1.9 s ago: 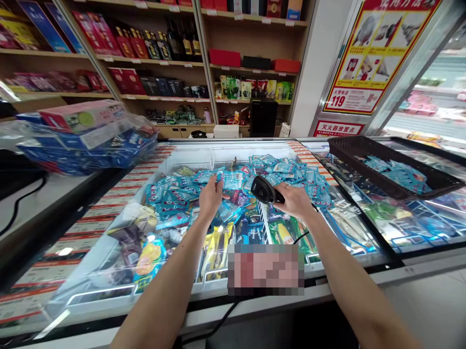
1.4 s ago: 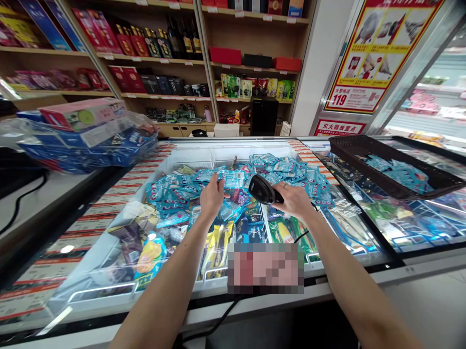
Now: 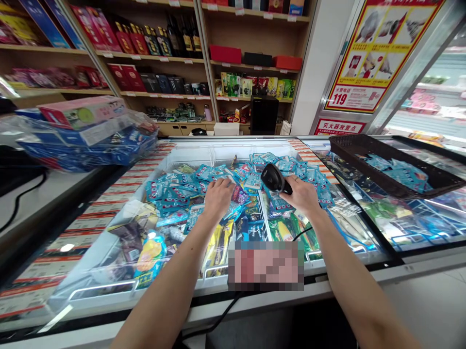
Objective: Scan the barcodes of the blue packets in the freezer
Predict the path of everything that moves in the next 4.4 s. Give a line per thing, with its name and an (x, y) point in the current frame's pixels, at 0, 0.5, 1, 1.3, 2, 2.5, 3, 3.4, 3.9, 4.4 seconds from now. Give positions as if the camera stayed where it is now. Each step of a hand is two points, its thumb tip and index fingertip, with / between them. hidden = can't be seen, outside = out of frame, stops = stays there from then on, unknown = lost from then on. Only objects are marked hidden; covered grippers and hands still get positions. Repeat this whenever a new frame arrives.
black handheld barcode scanner: (275, 179) (277, 178) (275, 179) (274, 179) (269, 186) (266, 188) (265, 190) (270, 186) (285, 179) (294, 179)
small blue packet: (253, 182) (253, 182) (252, 184) (247, 187) (240, 179) (239, 181) (239, 180) (236, 179) hidden hidden
left hand: (236, 191)/(241, 187) (239, 193)/(251, 185) (247, 189)/(248, 180) (245, 189)/(241, 183) (234, 179)/(226, 176) (234, 179)/(230, 179) (233, 179)/(229, 177) (232, 180)/(226, 173) (241, 192)/(249, 190) (242, 188)/(249, 184)
right hand: (281, 192)/(283, 182) (283, 190)/(285, 181) (280, 191)/(283, 181) (280, 192)/(283, 181) (277, 197)/(276, 185) (275, 199)/(274, 188) (273, 201)/(273, 188) (277, 197)/(277, 186) (293, 193)/(294, 182) (299, 193)/(303, 183)

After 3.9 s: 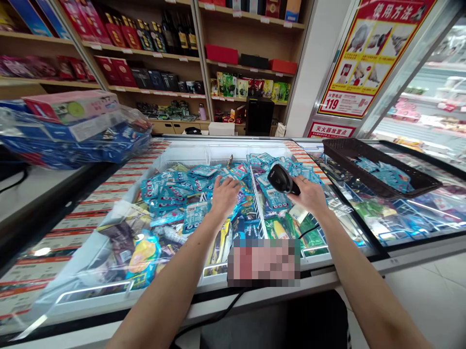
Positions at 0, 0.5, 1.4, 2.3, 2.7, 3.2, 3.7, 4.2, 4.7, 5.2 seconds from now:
black handheld barcode scanner: (282, 179) (291, 179) (290, 180) (276, 190) (275, 191) (276, 191) (275, 192) (279, 188) (295, 178) (296, 178)
small blue packet: (275, 198) (275, 198) (271, 190) (252, 182) (250, 180) (250, 181) (250, 181) (247, 180) hidden hidden
left hand: (239, 191)/(247, 189) (241, 188)/(247, 184) (269, 195)/(263, 193) (245, 183)/(245, 177) (242, 182)/(242, 177) (243, 182)/(243, 177) (243, 182)/(243, 177) (241, 182)/(241, 176) (258, 194)/(260, 190) (243, 187)/(241, 184)
right hand: (289, 192)/(291, 182) (295, 192)/(299, 183) (295, 192)/(298, 184) (284, 202)/(283, 191) (284, 202)/(283, 191) (284, 202)/(284, 192) (283, 204)/(283, 192) (287, 200)/(287, 190) (299, 190)/(303, 183) (300, 190)/(303, 183)

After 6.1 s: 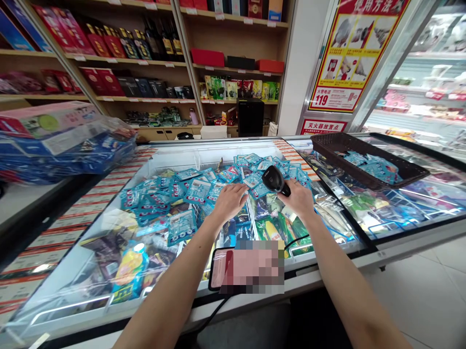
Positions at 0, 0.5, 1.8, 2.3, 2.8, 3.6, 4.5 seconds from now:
black handheld barcode scanner: (275, 180) (274, 180) (268, 187) (264, 190) (261, 193) (267, 188) (274, 181)
small blue packet: (258, 191) (255, 193) (231, 186) (231, 181) (232, 182) (218, 180) hidden
left hand: (248, 196)/(250, 189) (247, 196)/(251, 195) (225, 182)/(221, 174) (226, 183)/(218, 180) (226, 183)/(219, 179) (215, 182)/(203, 171) (238, 196)/(247, 188)
right hand: (280, 192)/(284, 184) (279, 193)/(283, 184) (274, 199)/(276, 189) (272, 202)/(273, 190) (270, 205)/(270, 192) (275, 200)/(275, 189) (280, 195)/(282, 184)

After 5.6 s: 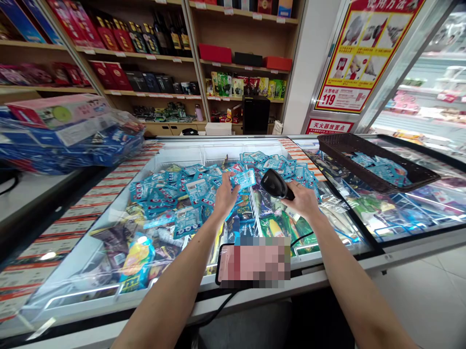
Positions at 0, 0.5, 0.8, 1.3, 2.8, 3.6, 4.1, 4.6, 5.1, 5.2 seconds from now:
black handheld barcode scanner: (276, 184) (273, 188) (273, 188) (272, 189) (283, 180) (303, 175) (307, 173) (295, 183) (290, 186) (289, 187)
small blue packet: hidden hidden hidden hidden hidden (286, 184) (286, 184) (271, 185) (257, 184) (257, 181)
left hand: (239, 186)/(234, 176) (239, 186)/(235, 175) (239, 186)/(235, 175) (238, 185)/(235, 175) (245, 191)/(251, 187) (263, 198)/(269, 191) (273, 195)/(277, 193) (267, 191)/(269, 178) (250, 175)/(245, 174) (247, 174)/(242, 174)
right hand: (284, 197)/(284, 187) (280, 201)/(281, 188) (280, 201)/(280, 189) (280, 202)/(280, 190) (288, 194)/(291, 184) (306, 189)/(311, 180) (309, 187)/(315, 179) (302, 195)/(303, 185) (297, 199)/(299, 189) (296, 199)/(296, 189)

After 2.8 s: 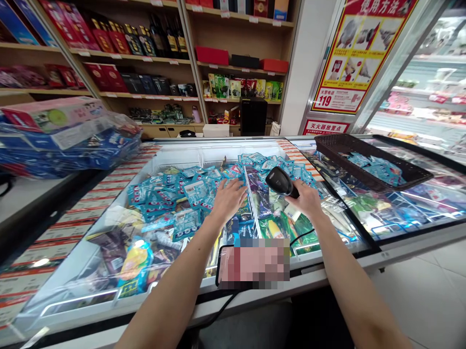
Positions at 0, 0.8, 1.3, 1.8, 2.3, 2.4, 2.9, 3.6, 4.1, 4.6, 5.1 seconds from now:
black handheld barcode scanner: (281, 181) (300, 176) (304, 174) (293, 184) (289, 187) (288, 188) (283, 191) (281, 192) (282, 192) (284, 191) (292, 186)
small blue packet: hidden (284, 185) (284, 185) (270, 186) (256, 186) (255, 182) (258, 178) (259, 179) (259, 179) (249, 178) hidden
left hand: (244, 193)/(249, 188) (262, 199)/(268, 192) (272, 196)/(275, 194) (266, 192)/(268, 179) (249, 177)/(243, 176) (246, 175)/(241, 175) (250, 178)/(244, 174) (251, 180)/(249, 178) (251, 180)/(249, 177) (242, 178)/(240, 165) (243, 191)/(247, 186)
right hand: (287, 195)/(290, 185) (304, 189)/(309, 181) (307, 187)/(313, 179) (300, 196)/(301, 185) (295, 199)/(297, 189) (294, 200)/(295, 189) (290, 202)/(290, 190) (289, 203)/(289, 192) (289, 203)/(289, 192) (291, 201)/(292, 190) (297, 198)/(299, 187)

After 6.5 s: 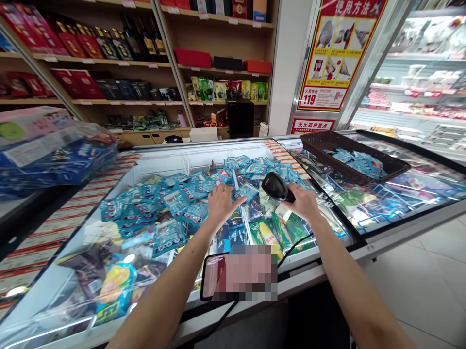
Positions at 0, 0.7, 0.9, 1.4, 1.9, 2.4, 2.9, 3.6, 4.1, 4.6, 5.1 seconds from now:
black handheld barcode scanner: (277, 187) (270, 194) (269, 195) (267, 197) (267, 197) (281, 184) (284, 181) (287, 175) (290, 170) (284, 180) (283, 181)
small blue packet: (246, 193) (240, 188) (239, 188) (238, 189) (238, 189) (221, 184) (219, 180) hidden hidden hidden hidden
bunch of small blue packets: (255, 167) (255, 167) (255, 167) (255, 167) (255, 167) (255, 167) (255, 167) (255, 167) (267, 171) (271, 197) (265, 197)
left hand: (245, 198)/(235, 191) (233, 191)/(233, 182) (234, 191)/(234, 182) (232, 191)/(233, 182) (232, 191)/(233, 182) (215, 189)/(210, 177) (224, 194)/(226, 194) (243, 166)/(236, 160) (257, 159)/(253, 154) (272, 188)/(269, 181) (249, 189)/(251, 179)
right hand: (282, 199)/(285, 189) (278, 206)/(277, 194) (277, 207)/(276, 195) (275, 209)/(275, 196) (274, 210)/(274, 197) (285, 197)/(289, 187) (288, 194)/(292, 185) (289, 186)/(291, 176) (289, 176)/(289, 178) (284, 185)/(281, 186) (282, 187)/(282, 185)

